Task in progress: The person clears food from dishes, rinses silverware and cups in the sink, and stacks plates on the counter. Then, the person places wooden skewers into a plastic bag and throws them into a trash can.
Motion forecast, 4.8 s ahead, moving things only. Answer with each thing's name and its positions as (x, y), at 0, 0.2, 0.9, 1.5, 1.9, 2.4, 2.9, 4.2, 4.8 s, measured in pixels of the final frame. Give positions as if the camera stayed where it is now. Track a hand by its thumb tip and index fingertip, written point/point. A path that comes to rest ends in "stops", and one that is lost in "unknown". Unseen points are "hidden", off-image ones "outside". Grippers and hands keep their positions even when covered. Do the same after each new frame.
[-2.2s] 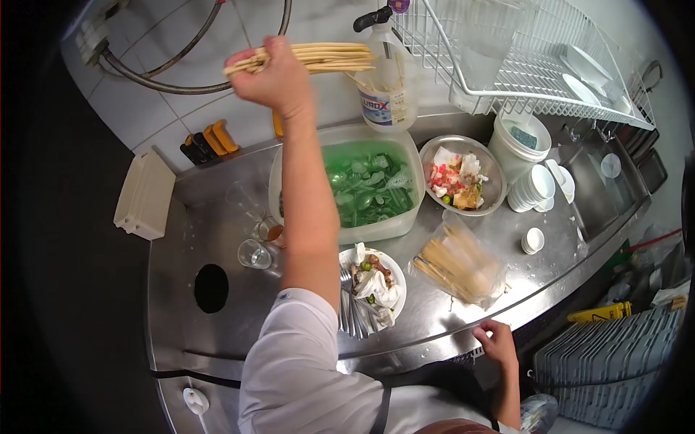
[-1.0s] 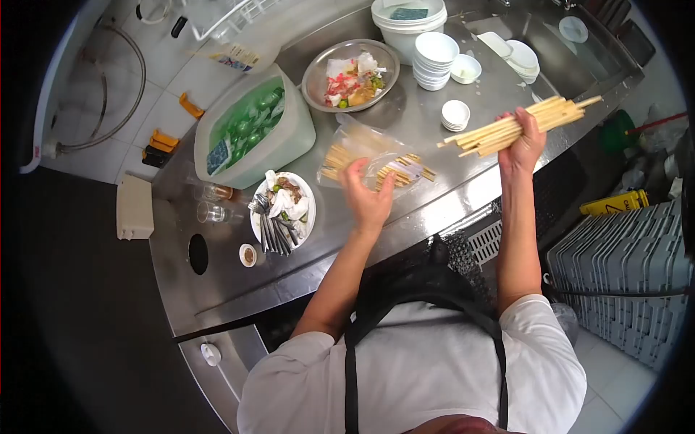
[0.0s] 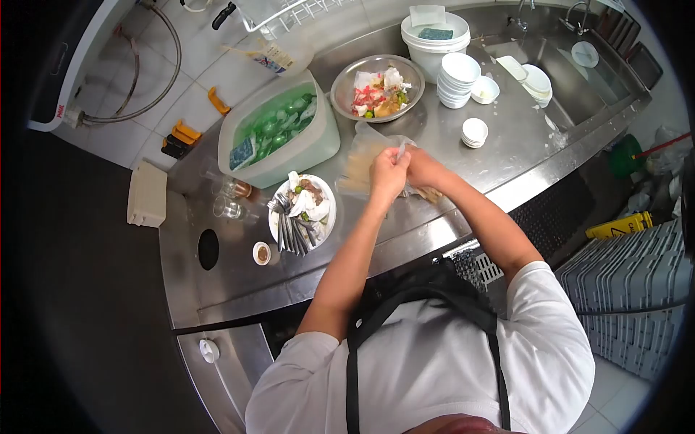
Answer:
bundle of wooden skewers: (246, 56) (246, 56) (246, 56) (246, 56) (246, 56) hidden hidden hidden (215, 107)
clear plastic bag of skewers: (377, 169) (384, 168) (395, 187) stops
left hand: (408, 155)/(401, 154) (400, 161)/(394, 160) (410, 165)/(413, 159) (252, 62)/(240, 69) (222, 48)/(226, 45) (270, 50)/(263, 47) (268, 34)/(273, 32) (253, 48)/(255, 43) (222, 120)/(225, 124)
right hand: (401, 171)/(402, 159) (446, 187)/(454, 155) (460, 158)/(427, 160) (494, 217)/(497, 201) (525, 272)/(526, 258) (511, 260)/(512, 247) (525, 281)/(514, 270) (516, 270)/(501, 265) (489, 216)/(479, 213)

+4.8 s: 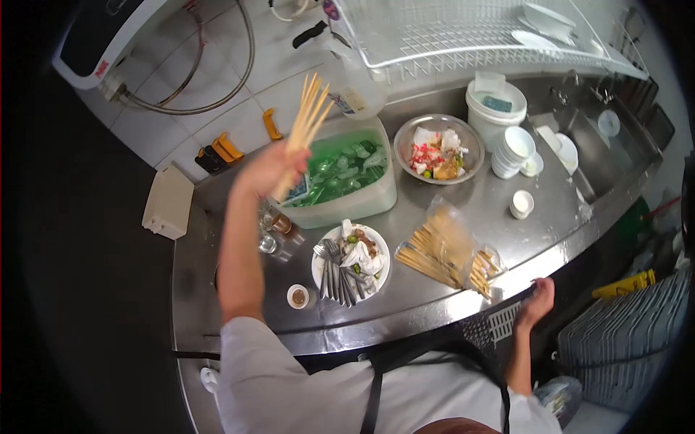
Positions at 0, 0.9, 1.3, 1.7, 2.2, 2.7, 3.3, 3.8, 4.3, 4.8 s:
bundle of wooden skewers: (301, 136) (548, 298) (492, 262) hidden hidden hidden hidden hidden hidden hidden
clear plastic bag of skewers: (447, 253) (454, 252) (456, 251) (464, 251) (474, 256) (515, 357) (569, 417) (553, 419) (558, 413) (557, 411)
left hand: (308, 154)/(308, 159) (481, 251)/(474, 237) (488, 230)/(484, 235) (483, 216)/(480, 220) (506, 223)/(511, 215) (548, 387)/(564, 372) (512, 414)/(520, 397) (529, 415)/(536, 397) (514, 410)/(517, 393) (524, 406)/(525, 391)
right hand: (544, 284)/(532, 281) (576, 294)/(563, 294) (523, 263)/(516, 257) (509, 267)/(512, 253) (504, 300)/(513, 286) (538, 387)/(544, 384) (581, 429)/(583, 428) outside (549, 407)/(559, 413) unknown

